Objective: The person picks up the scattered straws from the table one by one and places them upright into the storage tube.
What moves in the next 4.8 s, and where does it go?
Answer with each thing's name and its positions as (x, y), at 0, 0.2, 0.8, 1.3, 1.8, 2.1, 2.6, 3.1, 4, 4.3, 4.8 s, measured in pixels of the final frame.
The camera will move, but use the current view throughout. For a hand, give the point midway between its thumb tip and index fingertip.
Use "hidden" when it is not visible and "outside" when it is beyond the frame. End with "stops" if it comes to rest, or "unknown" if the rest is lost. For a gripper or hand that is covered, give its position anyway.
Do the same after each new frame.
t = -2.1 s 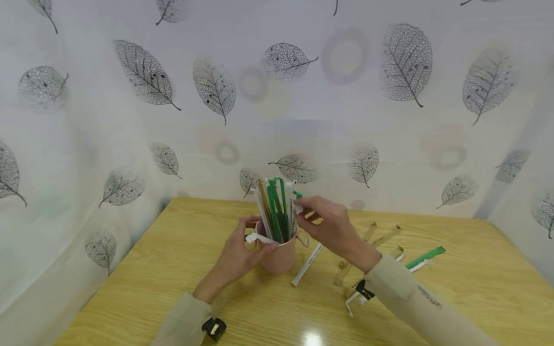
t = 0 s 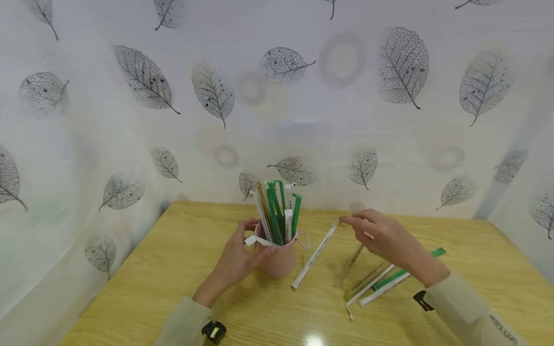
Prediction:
brown paper-wrapped straw: (353, 229) (352, 220) (341, 216) (314, 197) (298, 201) (294, 212) (294, 222) hidden hidden hidden hidden
white paper-wrapped straw: (392, 284) (392, 284) (392, 284) (392, 284) (392, 284) (392, 284) (392, 284) (392, 284) (392, 284) (378, 291) (381, 282)
right hand: (348, 225) (347, 217) (337, 192) (323, 171) (306, 180) (298, 198) (293, 214) (308, 214) (360, 288) (371, 305) (363, 300)

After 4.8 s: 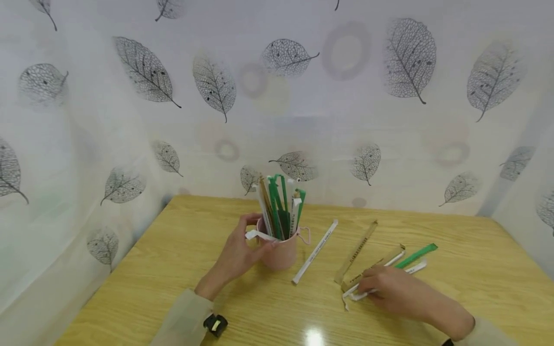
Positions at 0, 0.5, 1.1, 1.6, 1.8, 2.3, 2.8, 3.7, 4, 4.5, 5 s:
white paper-wrapped straw: (385, 282) (375, 268) (373, 232) (359, 221) (345, 213) (310, 198) (295, 197) (293, 213) (292, 215) hidden hidden
right hand: (364, 296) (358, 267) (375, 227) (362, 198) (352, 188) (320, 175) (303, 175) (295, 206) (299, 208) (330, 237) (367, 278)

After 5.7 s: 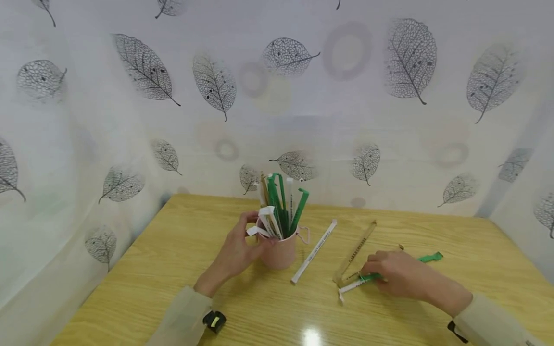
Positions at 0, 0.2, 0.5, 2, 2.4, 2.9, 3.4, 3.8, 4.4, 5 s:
green paper-wrapped straw: (398, 268) (396, 262) (377, 251) (320, 197) (305, 191) (297, 205) (295, 213) (293, 220) hidden hidden
white paper-wrapped straw: (357, 284) (357, 284) (357, 284) (357, 284) (357, 284) (357, 284) (357, 284) (357, 284) (357, 284) (365, 275)
right hand: (369, 280) (369, 276) (364, 250) (330, 169) (321, 160) (304, 179) (298, 200) (300, 205) (330, 250) (350, 292)

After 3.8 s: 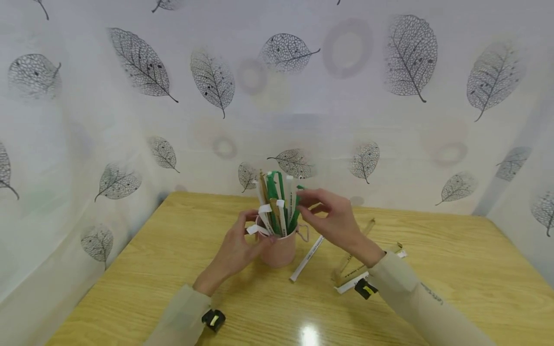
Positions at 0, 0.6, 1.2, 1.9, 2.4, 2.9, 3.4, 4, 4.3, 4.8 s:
white paper-wrapped straw: (360, 279) (360, 279) (366, 275) (354, 278) (358, 248) (353, 226) (339, 207) (300, 196) (298, 202) (294, 217)
right hand: (299, 203) (330, 249) (349, 290) (343, 276) (344, 241) (350, 215) (338, 188) (312, 167) (301, 181) (296, 201)

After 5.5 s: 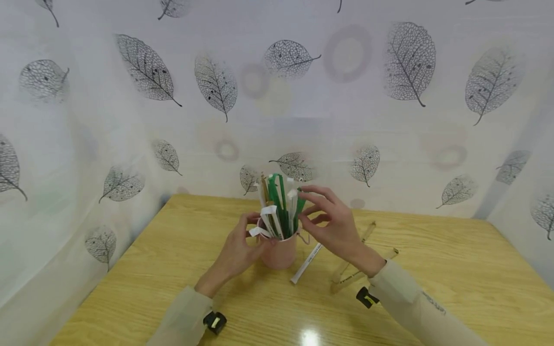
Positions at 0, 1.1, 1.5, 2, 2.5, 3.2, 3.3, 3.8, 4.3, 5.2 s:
brown paper-wrapped straw: (357, 275) (368, 267) (371, 273) (348, 262) (355, 250) (340, 214) (334, 211) (314, 196) (300, 204) (298, 215)
right hand: (300, 209) (343, 288) (343, 289) (339, 260) (341, 248) (339, 191) (337, 185) (326, 174) (302, 184) (300, 205)

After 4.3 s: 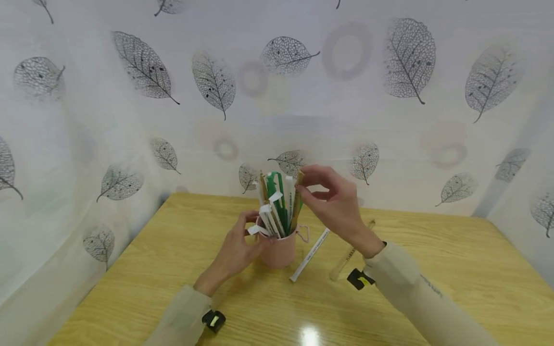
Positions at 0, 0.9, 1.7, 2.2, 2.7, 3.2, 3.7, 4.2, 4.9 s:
brown paper-wrapped straw: (297, 204) (295, 215) hidden hidden hidden hidden hidden hidden hidden
brown paper-wrapped straw: (351, 253) (351, 253) (351, 253) (354, 249) (360, 249) (361, 246) (349, 228) (337, 226) (306, 197)
right hand: (301, 183) (298, 204) (315, 217) (341, 264) (341, 273) (343, 266) (339, 231) (336, 203) (326, 167)

